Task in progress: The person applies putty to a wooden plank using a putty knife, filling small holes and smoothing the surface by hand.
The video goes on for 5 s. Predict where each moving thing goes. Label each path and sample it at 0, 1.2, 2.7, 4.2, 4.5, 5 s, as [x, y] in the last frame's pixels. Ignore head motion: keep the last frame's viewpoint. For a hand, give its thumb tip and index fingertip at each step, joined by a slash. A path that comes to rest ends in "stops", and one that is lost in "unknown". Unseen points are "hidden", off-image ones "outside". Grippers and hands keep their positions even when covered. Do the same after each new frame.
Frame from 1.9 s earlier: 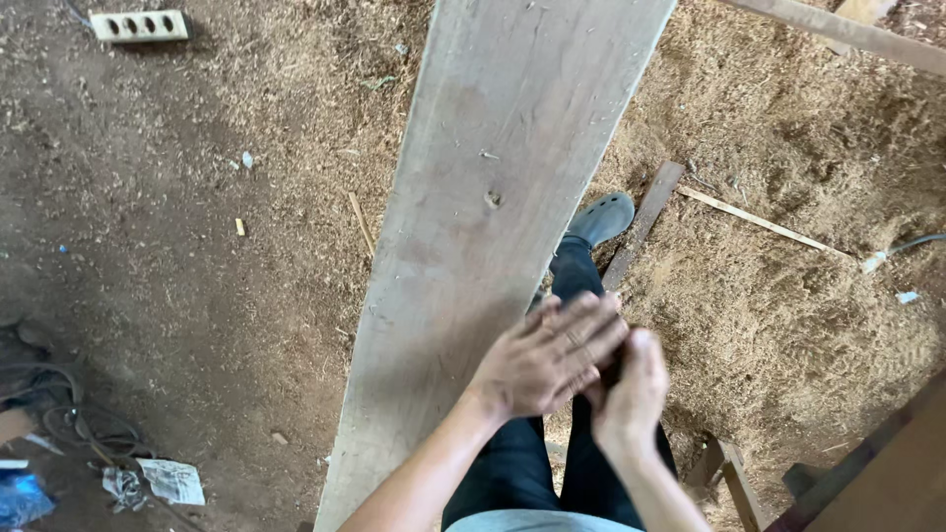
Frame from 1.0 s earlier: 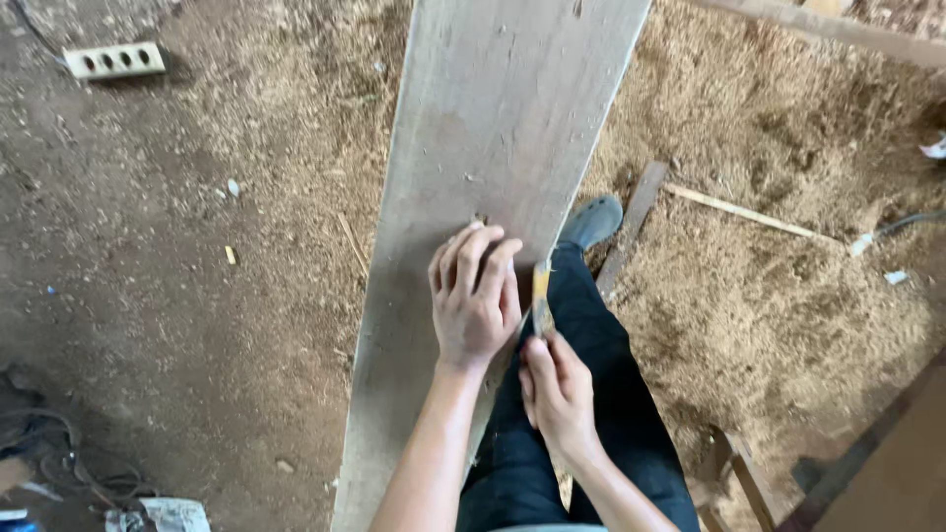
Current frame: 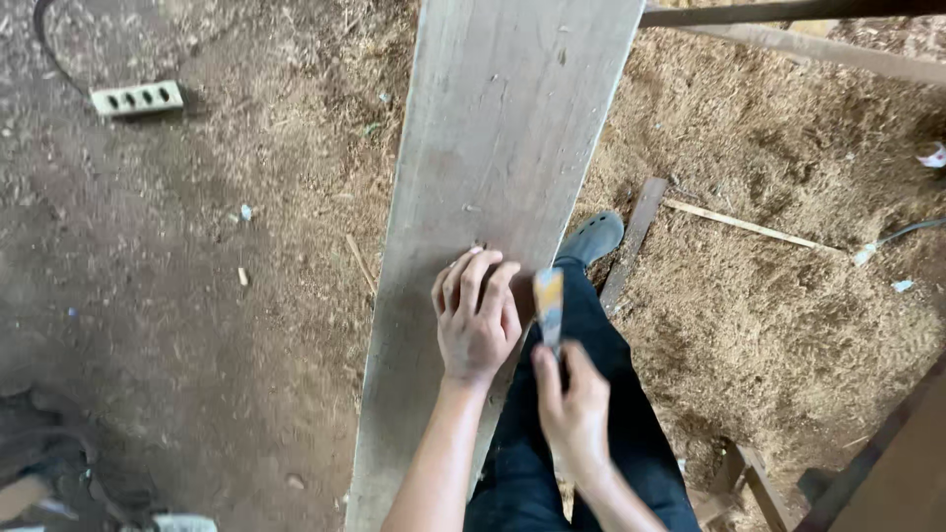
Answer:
rusty metal putty knife: [551, 337] [553, 364] [570, 258] [577, 239] [577, 234] [585, 252]
left hand: [503, 278]/[512, 258] [501, 279]/[510, 260] [506, 282]/[515, 262] [543, 196]/[546, 172] [542, 204]/[547, 180] [542, 195]/[549, 175]
right hand: [539, 341]/[545, 339] [544, 360]/[547, 370] [555, 302]/[560, 318] [574, 246]/[581, 268] [570, 250]/[574, 276] [579, 229]/[579, 256]

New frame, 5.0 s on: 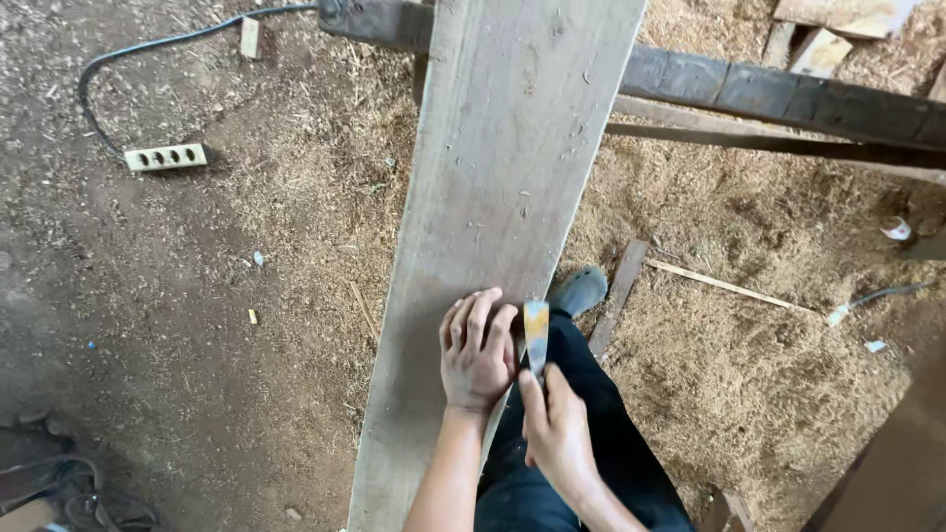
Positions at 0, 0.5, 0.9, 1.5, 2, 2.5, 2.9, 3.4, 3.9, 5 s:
rusty metal putty knife: [537, 364] [550, 311] [540, 346] [535, 353] [555, 301] [563, 277] [564, 278] [564, 272] [548, 298] [526, 354]
right hand: [531, 345]/[532, 365] [533, 341]/[532, 364] [535, 343]/[534, 370] [530, 348]/[529, 369] [537, 320]/[540, 347] [554, 296]/[548, 320] [554, 287]/[548, 310] [557, 267]/[554, 292] [540, 311]/[542, 338] [523, 354]/[518, 372]

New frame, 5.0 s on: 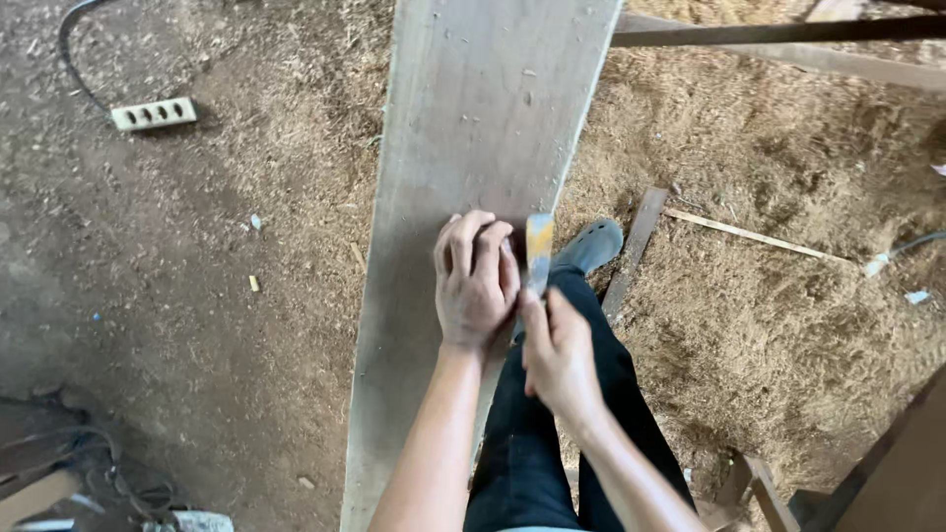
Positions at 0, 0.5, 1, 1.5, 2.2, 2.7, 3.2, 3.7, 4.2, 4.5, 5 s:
rusty metal putty knife: [537, 284] [532, 335] [516, 350] [522, 374] [527, 324] [514, 354] [511, 365] [503, 407] [516, 374] [519, 372] [502, 410]
left hand: [506, 238]/[506, 221] [493, 322]/[496, 292] [489, 367]/[488, 338] [476, 376]/[484, 355] [478, 346]/[480, 329] [476, 342]/[482, 326] [475, 348]/[481, 332] [470, 371]/[471, 350] [462, 382]/[467, 364] [461, 386]/[464, 369] [462, 394]/[463, 376]
right hand: [533, 283]/[528, 305] [526, 324]/[528, 351] [506, 373]/[514, 379] [521, 379]/[518, 375] [519, 355]/[507, 365] [510, 359]/[501, 374] [510, 384]/[501, 396] [501, 404]/[497, 414] [508, 406]/[497, 416] [507, 406]/[498, 419] [502, 416]/[495, 426]

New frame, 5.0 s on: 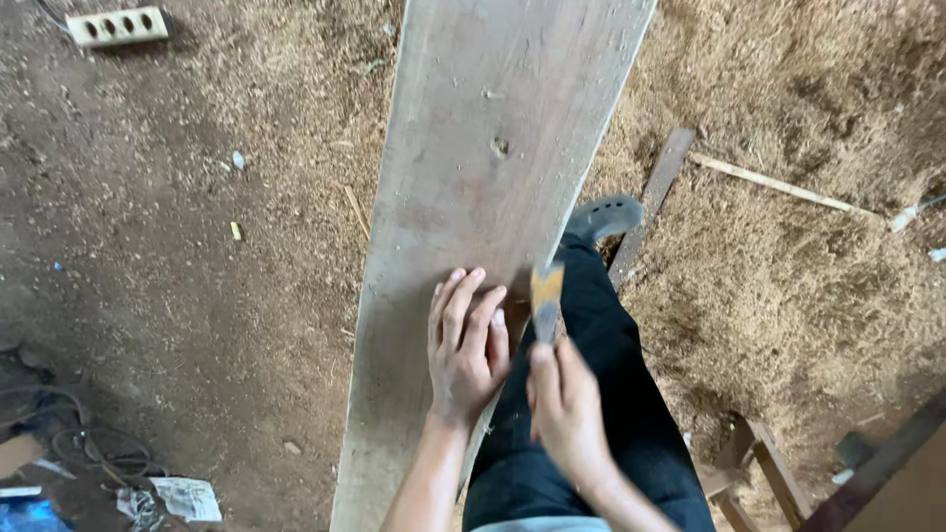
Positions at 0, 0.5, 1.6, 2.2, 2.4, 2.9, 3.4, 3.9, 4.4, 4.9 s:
rusty metal putty knife: [544, 334] [549, 333] [543, 317] [562, 314] [560, 334] [572, 262] [553, 287] [568, 274] [546, 346] [543, 345]
right hand: [545, 341]/[535, 354] [541, 350]/[526, 364] [546, 341]/[526, 343] [558, 337]/[543, 355] [559, 327]/[545, 354] [563, 298]/[555, 328] [555, 283]/[547, 305] [560, 303]/[550, 325] [544, 342]/[535, 365] [539, 359]/[535, 382]

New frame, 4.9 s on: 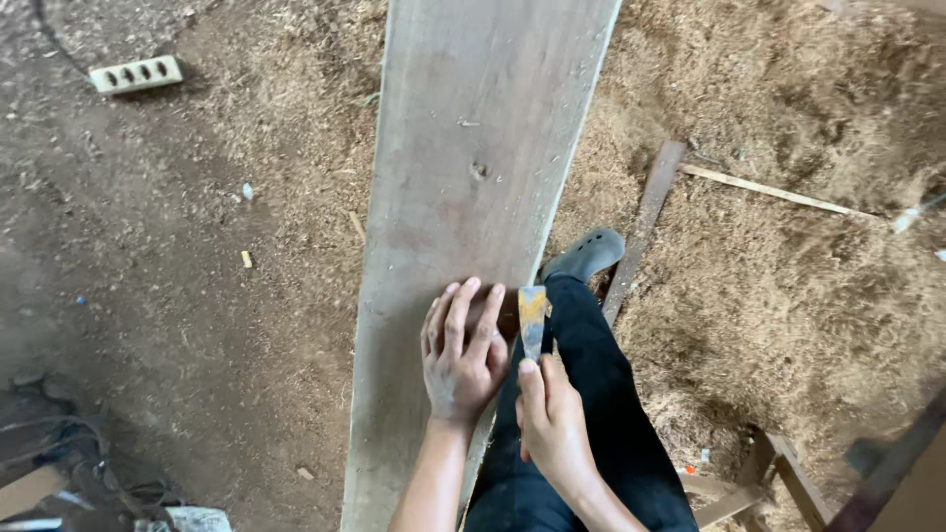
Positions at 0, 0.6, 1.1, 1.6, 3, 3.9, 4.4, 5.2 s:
rusty metal putty knife: [532, 352] [520, 386] [513, 410] [516, 420] [515, 433] [525, 408] [517, 400] [524, 412]
left hand: [488, 330]/[497, 291] [483, 320]/[485, 299] [482, 359]/[485, 336] [466, 376]/[477, 353] [466, 380]/[479, 358] [463, 378]/[476, 356] [464, 372]/[475, 349] [466, 378]/[476, 357]
right hand: [528, 366]/[526, 389] [514, 401]/[513, 424] [513, 417]/[512, 403] [507, 429]/[512, 444] [514, 426]/[516, 435] [511, 421]/[516, 429] [512, 415]/[516, 431] [536, 415]/[523, 448]

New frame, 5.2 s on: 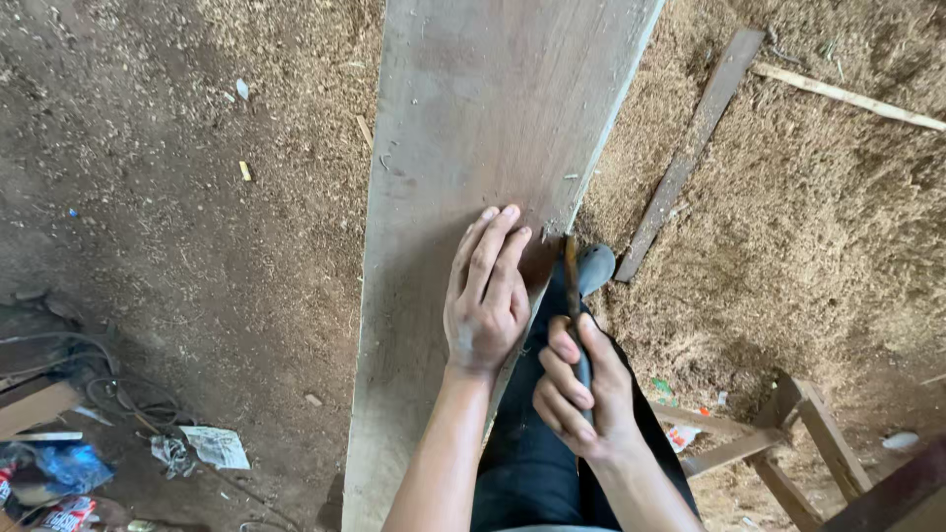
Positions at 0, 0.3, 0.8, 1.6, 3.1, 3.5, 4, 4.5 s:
rusty metal putty knife: [575, 307] [599, 277] [575, 311] [586, 240] [551, 301] [638, 231] [566, 265] [566, 266]
right hand: [590, 311]/[572, 350] [586, 306]/[569, 335] [566, 321]/[571, 337] [574, 275]/[582, 297] [548, 307]/[541, 321] [603, 257]/[604, 278] [560, 296]/[551, 313] [554, 298]/[538, 314]

